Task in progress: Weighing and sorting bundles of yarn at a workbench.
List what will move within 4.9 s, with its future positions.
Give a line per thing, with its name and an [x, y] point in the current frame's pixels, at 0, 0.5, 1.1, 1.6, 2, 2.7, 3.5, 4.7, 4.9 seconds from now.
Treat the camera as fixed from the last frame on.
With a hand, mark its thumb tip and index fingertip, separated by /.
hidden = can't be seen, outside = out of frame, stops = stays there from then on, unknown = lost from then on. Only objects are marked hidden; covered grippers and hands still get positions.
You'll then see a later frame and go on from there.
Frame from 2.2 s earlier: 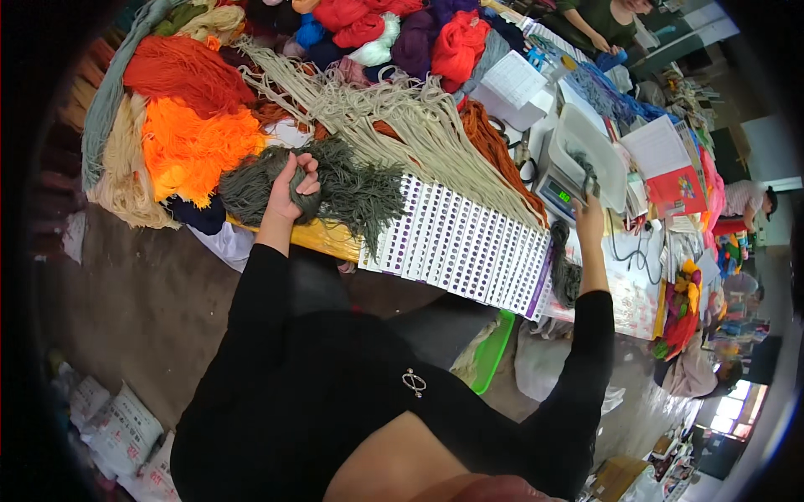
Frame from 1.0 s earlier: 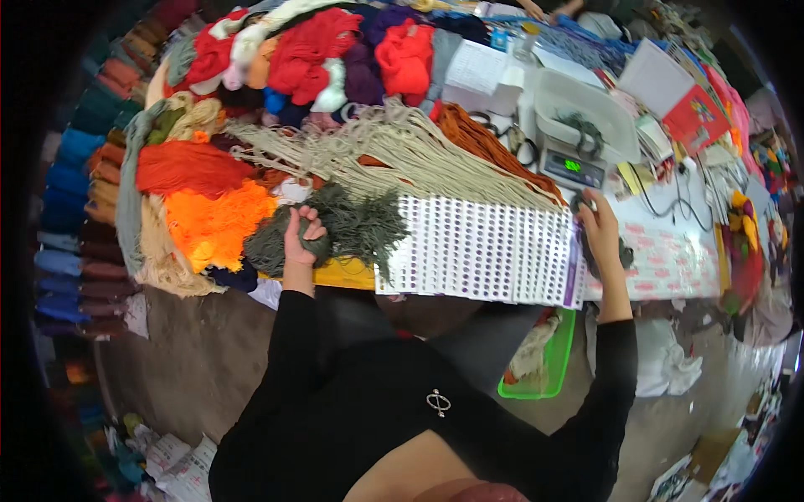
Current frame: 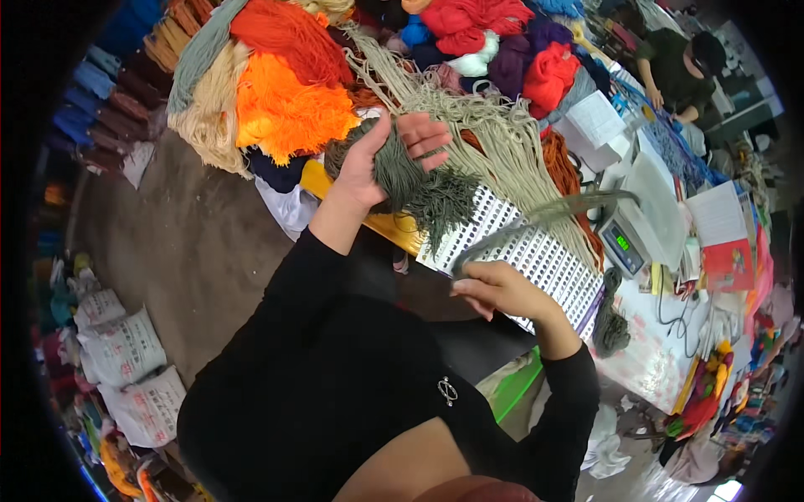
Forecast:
large dark green yarn bundle: [404, 179] [367, 182] [389, 176] [412, 176] [415, 180] [406, 139] [365, 127] [439, 167] [442, 171]
small bunch of dark green yarn strands: [534, 218] [443, 187] hidden hidden hidden [561, 211] [576, 306] [648, 224] [644, 218]
left hand: [380, 113]/[426, 114] [376, 128]/[435, 118] [450, 158]/[493, 173] [456, 153]/[496, 172] [473, 168]/[504, 184] [330, 42]/[335, 57] [283, 1]/outside [391, 96]/[429, 101] [430, 127]/[459, 143]
right hand: [474, 273]/[474, 284] [436, 189]/[434, 196] [457, 199]/[461, 190] [504, 201]/[495, 206] [485, 211]/[481, 211] [644, 252]/[636, 251] [678, 351]/[674, 349] [645, 252]/[650, 251] [625, 275]/[628, 268]

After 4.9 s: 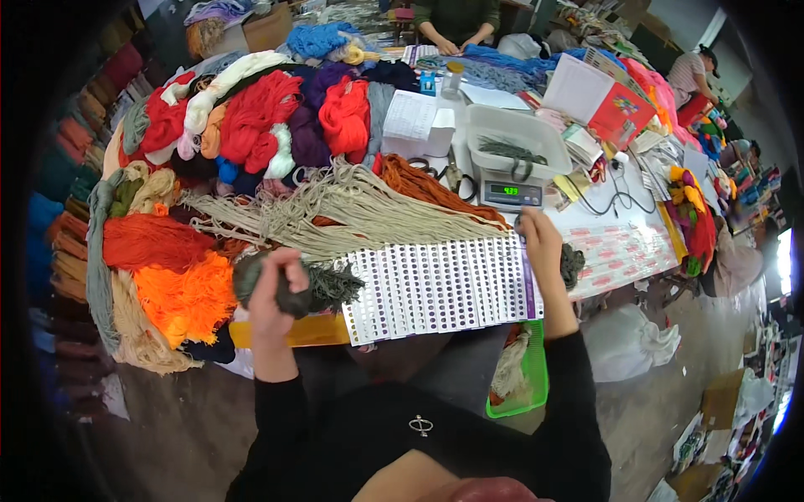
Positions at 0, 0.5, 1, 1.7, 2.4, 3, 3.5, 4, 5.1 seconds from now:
large dark green yarn bundle: [299, 284] [325, 291] [323, 289] [333, 286] [308, 292] [301, 297] [292, 301] [283, 299] [299, 286]
left hand: [267, 259]/[295, 253] [404, 301]/[420, 295] [378, 296]/[393, 288] [389, 297]/[402, 287] [359, 263]/[394, 262] [341, 262]/[372, 258] [332, 265]/[360, 258] [318, 265]/[345, 258] [231, 297]/[239, 293]
right hand: [525, 220]/[524, 211] [405, 316]/[401, 307] [378, 314]/[380, 307] [386, 314]/[388, 307] [398, 283]/[394, 286] [396, 287]/[393, 292] [390, 286]/[387, 293] [376, 290]/[372, 296] unknown

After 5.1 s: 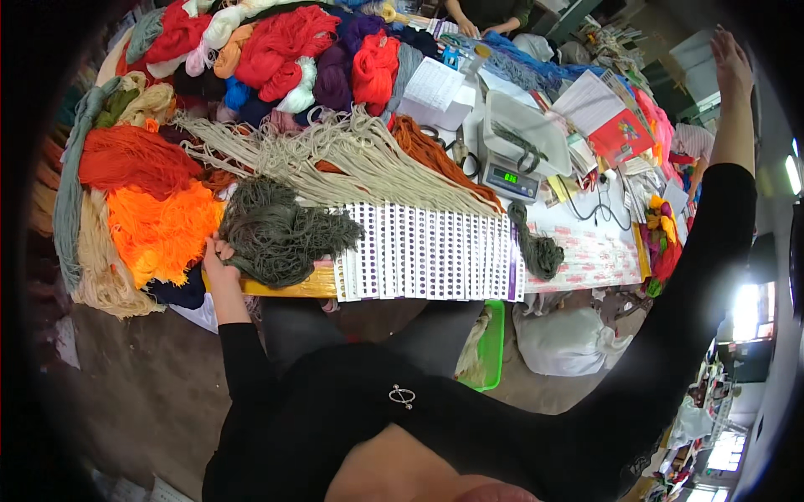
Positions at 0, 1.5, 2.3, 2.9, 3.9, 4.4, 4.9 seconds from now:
large dark green yarn bundle: [279, 233] [269, 234] [267, 230] [263, 232] [354, 201] [367, 206] [370, 203]
left hand: [204, 238]/[213, 233] [201, 235]/[211, 231] [201, 232]/[210, 228] [199, 231]/[208, 228] [408, 171]/[422, 180] [484, 178]/[489, 189] [482, 173]/[486, 190]

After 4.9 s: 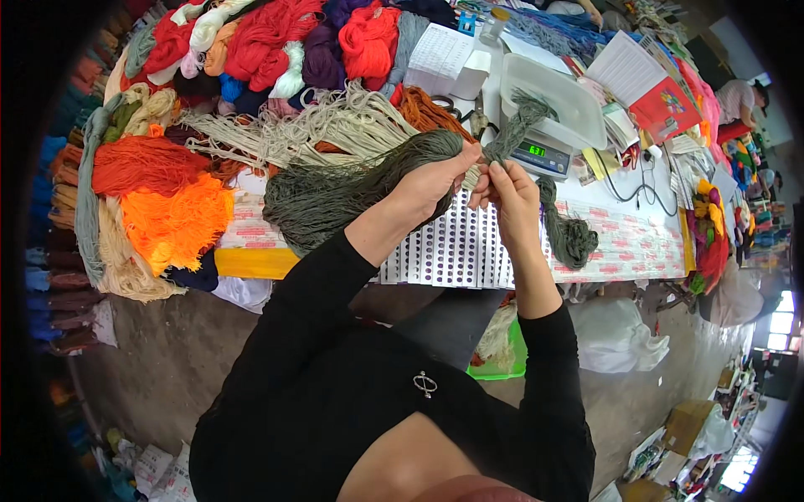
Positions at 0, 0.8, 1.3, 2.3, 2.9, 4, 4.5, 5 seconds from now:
large dark green yarn bundle: [345, 188] [262, 198] [288, 202] [295, 215] [289, 216] [302, 217] [299, 217] [282, 220]
small bunch of dark green yarn strands: [518, 125] [574, 105] [548, 111] [552, 119] [552, 119] [552, 119] [549, 114] [441, 167]
left hand: [477, 146]/[483, 166] [135, 152]/[135, 160] [255, 132]/[272, 125] [345, 178]/[359, 181] [369, 197]/[371, 202] [385, 206]/[381, 215] [290, 168]/[324, 155] [322, 172]/[341, 187]
right hand: [497, 166]/[482, 169] [649, 77]/[642, 73] [551, 155]/[557, 140] [363, 207]/[364, 213] [389, 225]/[390, 222] [404, 241]/[402, 237] [547, 144]/[555, 137] [405, 230]/[403, 236]

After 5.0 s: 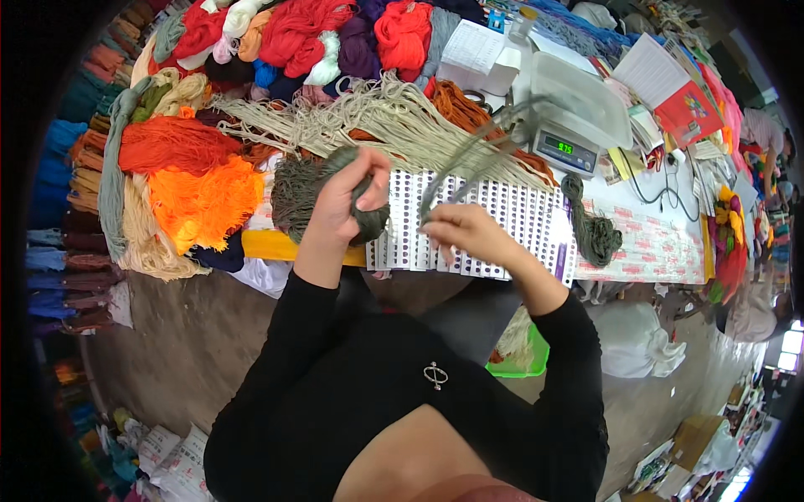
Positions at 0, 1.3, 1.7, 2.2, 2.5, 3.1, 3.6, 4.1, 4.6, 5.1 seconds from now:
large dark green yarn bundle: [320, 197] [318, 213] stops
small bunch of dark green yarn strands: [484, 148] [377, 166] [380, 162] [368, 167] [367, 166] [378, 160] [379, 165] [390, 166] [380, 171] [381, 172]
left hand: [362, 153]/[380, 168] [407, 182]/[425, 190] [406, 177]/[423, 183] [401, 178]/[422, 181] [400, 175]/[423, 180] [409, 189]/[439, 190] [400, 173]/[423, 177] [397, 175]/[426, 187] [399, 180]/[424, 183] [395, 172]/[422, 177]
right hand: [439, 216]/[436, 221] [451, 202]/[441, 210] [452, 198]/[444, 210] [440, 204]/[432, 212] [431, 212]/[423, 217] [423, 206]/[428, 213] [447, 201]/[442, 204] [466, 193]/[451, 198] [433, 205]/[435, 211] [457, 197]/[451, 209]

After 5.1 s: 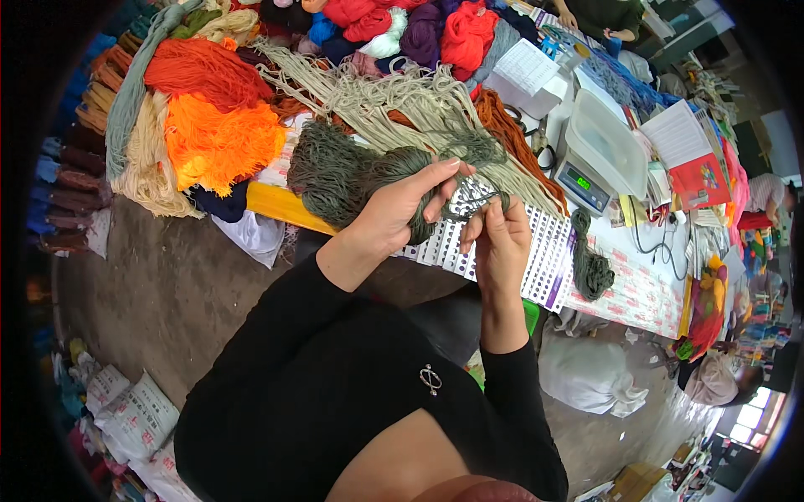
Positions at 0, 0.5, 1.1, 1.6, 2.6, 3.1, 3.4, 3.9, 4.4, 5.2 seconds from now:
left hand: [451, 162]/[472, 175] [452, 163]/[468, 173] [448, 163]/[465, 175] [454, 166]/[481, 189] [457, 171]/[478, 184] [457, 167]/[476, 180] [456, 164]/[472, 176] [454, 159]/[474, 188] [464, 171]/[489, 190] [456, 165]/[477, 180]
right hand: [500, 203]/[490, 212] [483, 203]/[471, 206] [487, 201]/[476, 208] [491, 199]/[484, 193] [495, 199]/[472, 201] [503, 195]/[485, 205] [509, 196]/[489, 205] [500, 207]/[480, 224] [468, 198]/[466, 199] [508, 204]/[498, 203]

